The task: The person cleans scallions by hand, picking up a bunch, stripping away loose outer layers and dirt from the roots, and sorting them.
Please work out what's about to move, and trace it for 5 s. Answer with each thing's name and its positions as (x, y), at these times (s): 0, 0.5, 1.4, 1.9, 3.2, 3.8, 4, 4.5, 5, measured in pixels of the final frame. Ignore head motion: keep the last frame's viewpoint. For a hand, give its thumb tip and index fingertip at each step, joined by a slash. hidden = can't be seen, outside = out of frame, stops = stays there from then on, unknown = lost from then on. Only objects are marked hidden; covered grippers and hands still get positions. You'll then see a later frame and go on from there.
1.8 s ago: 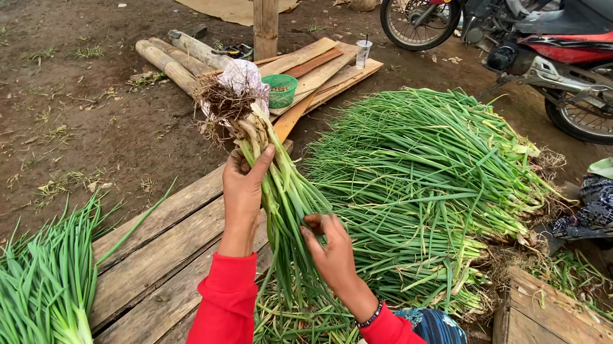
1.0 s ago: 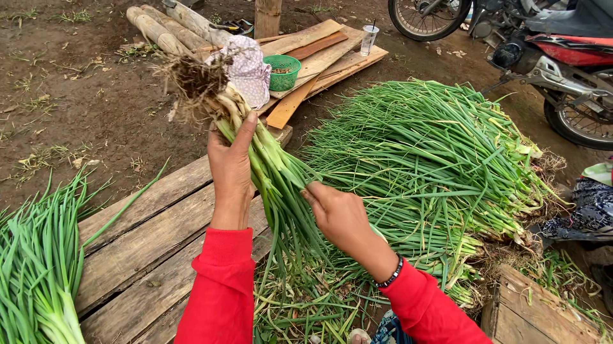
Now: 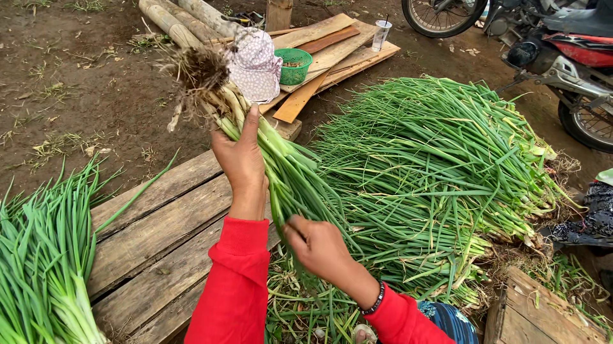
bunch of scallions with white stalks: (276, 161) (276, 160) (264, 127) (271, 93) (293, 68) (306, 71) (311, 75) (315, 71) (308, 96)
left hand: (253, 108)/(231, 100) (251, 101)/(204, 121) (226, 52)/(186, 58) outside/(171, 19) outside outside outside outside outside
right hand: (286, 229)/(294, 236) (305, 229)/(310, 220) (301, 220)/(298, 213) (408, 191)/(392, 190) (350, 232)/(343, 222) (372, 220)/(370, 214) (373, 219)/(368, 203) (365, 218)/(364, 207) (403, 215)/(411, 214)

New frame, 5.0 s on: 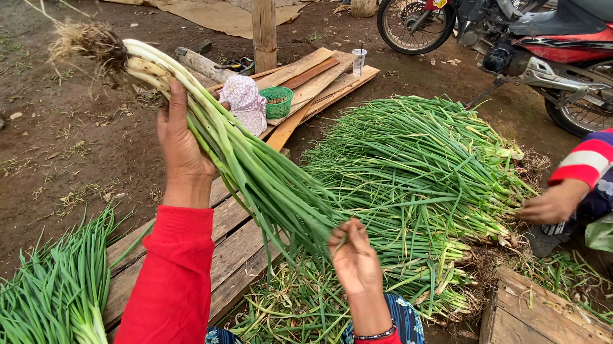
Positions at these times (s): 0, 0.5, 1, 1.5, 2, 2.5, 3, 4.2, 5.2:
bunch of scallions with white stalks: (235, 148) (268, 164) (270, 172) (241, 130) (173, 149) (150, 153) (152, 147) (189, 121) (192, 130)
left hand: (174, 82)/(185, 87) (248, 102)/(236, 97) (261, 99)/(241, 92) (171, 40)/(206, 36) (36, 46)/(92, 5) (27, 57)/(24, 36) outside/(23, 17) (16, 8)/outside (38, 15)/(62, 26)
right hand: (347, 227)/(354, 225) (307, 187)/(306, 180) (286, 196)/(288, 197) (297, 313)/(300, 311) (422, 234)/(429, 232) (358, 248)/(355, 231) (404, 229)/(399, 225) (329, 262)/(320, 245) (366, 242)/(358, 242)

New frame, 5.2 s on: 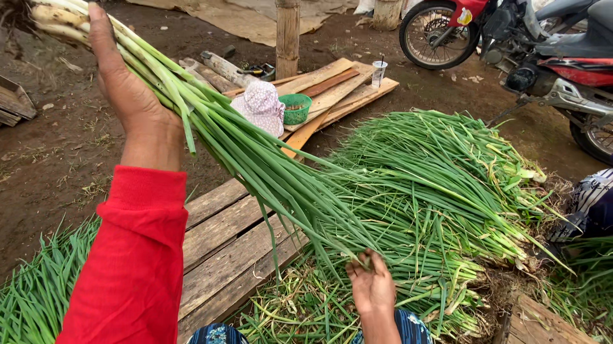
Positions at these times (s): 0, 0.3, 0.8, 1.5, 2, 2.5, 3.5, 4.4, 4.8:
bunch of scallions with white stalks: (220, 129) (230, 126) (232, 120) (243, 102) (236, 97) (228, 98) (228, 116) (219, 185) (236, 205)
left hand: (95, 14)/(113, 25) (115, 21)/(127, 38) (130, 12)/(121, 22) (149, 6)/(130, 11) outside outside (139, 19)/(116, 31) (244, 138)/(223, 124) (253, 218)/(230, 196)
right hand: (378, 254)/(370, 253) (339, 253)/(341, 231) (353, 234)/(344, 226) (350, 239)/(350, 232) (343, 226)/(339, 225) (326, 222)/(321, 225) (306, 280)/(299, 274) (301, 211)/(310, 187) (258, 186)/(252, 157)

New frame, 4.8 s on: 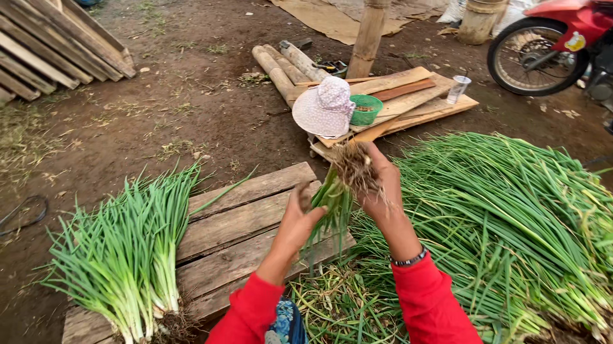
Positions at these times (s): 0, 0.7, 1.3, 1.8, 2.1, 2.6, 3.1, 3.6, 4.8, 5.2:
bunch of scallions with white stalks: (337, 191) (123, 223) (147, 260) (201, 207) hidden hidden hidden hidden hidden hidden
bunch of scallions with muddy bulbs and dry skins: hidden hidden hidden hidden (529, 288) (519, 281) (530, 278) (581, 243) (373, 272) (342, 254)
left hand: (327, 208)/(306, 182) (143, 241)/(118, 241) (159, 314)/(130, 301) (350, 227)/(347, 212) (370, 249)/(362, 241) (352, 260)/(347, 245) (354, 260)/(349, 243) (381, 242)/(381, 226) (400, 215)/(391, 207) (365, 198)/(355, 191)
right hand: (342, 179)/(341, 149) (359, 302)/(359, 270) (376, 318)/(374, 290) (485, 316)/(492, 293) (591, 326)/(600, 322) (580, 329)/(595, 321) (563, 335)/(588, 336) outside (392, 212)/(399, 195) (412, 205)/(417, 202)

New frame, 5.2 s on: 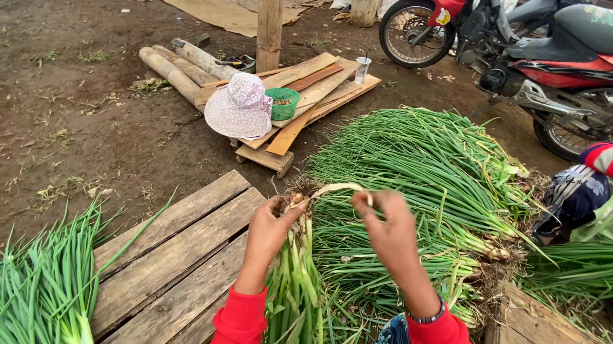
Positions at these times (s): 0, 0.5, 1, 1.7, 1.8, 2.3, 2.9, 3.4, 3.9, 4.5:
bunch of scallions with muddy bulbs and dry skins: (295, 268) (309, 259) (306, 265) (316, 264) (316, 265) (321, 261) (319, 261) (321, 250) (321, 252) (335, 233)
left hand: (304, 207)/(293, 200) (328, 224)/(309, 184) (330, 205)/(302, 193) (329, 185)/(310, 185) (320, 191)/(310, 191) (349, 217)/(315, 188) (339, 188)/(304, 180) (338, 180)/(304, 177) (357, 178)/(320, 174) (382, 195)/(380, 164)
right hand: (352, 204)/(356, 198) (342, 204)/(339, 199) (369, 191)/(371, 190) (338, 213)/(340, 209) (336, 212)/(341, 204) (369, 189)/(368, 186) (345, 215)/(346, 198) (368, 220)/(363, 225) (349, 207)/(347, 207) (389, 197)/(379, 198)

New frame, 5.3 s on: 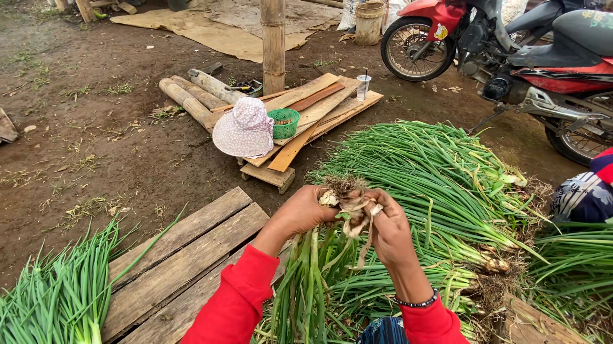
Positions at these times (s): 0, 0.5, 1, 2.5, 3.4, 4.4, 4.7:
bunch of scallions with muddy bulbs and dry skins: (311, 253) (316, 238) (310, 256) (313, 257) (318, 235) (316, 248) (317, 260)
left hand: (345, 215)/(338, 212) (317, 202)/(315, 197) (335, 216)/(322, 192) (332, 209)/(322, 203) (325, 174)/(327, 185) (334, 187)/(314, 189) (332, 205)/(319, 215)
right hand: (367, 197)/(361, 198) (370, 228)/(360, 242) (341, 211)/(344, 212) (344, 202)/(345, 214) (357, 228)/(355, 239) (365, 185)/(357, 177) (373, 186)/(366, 187)

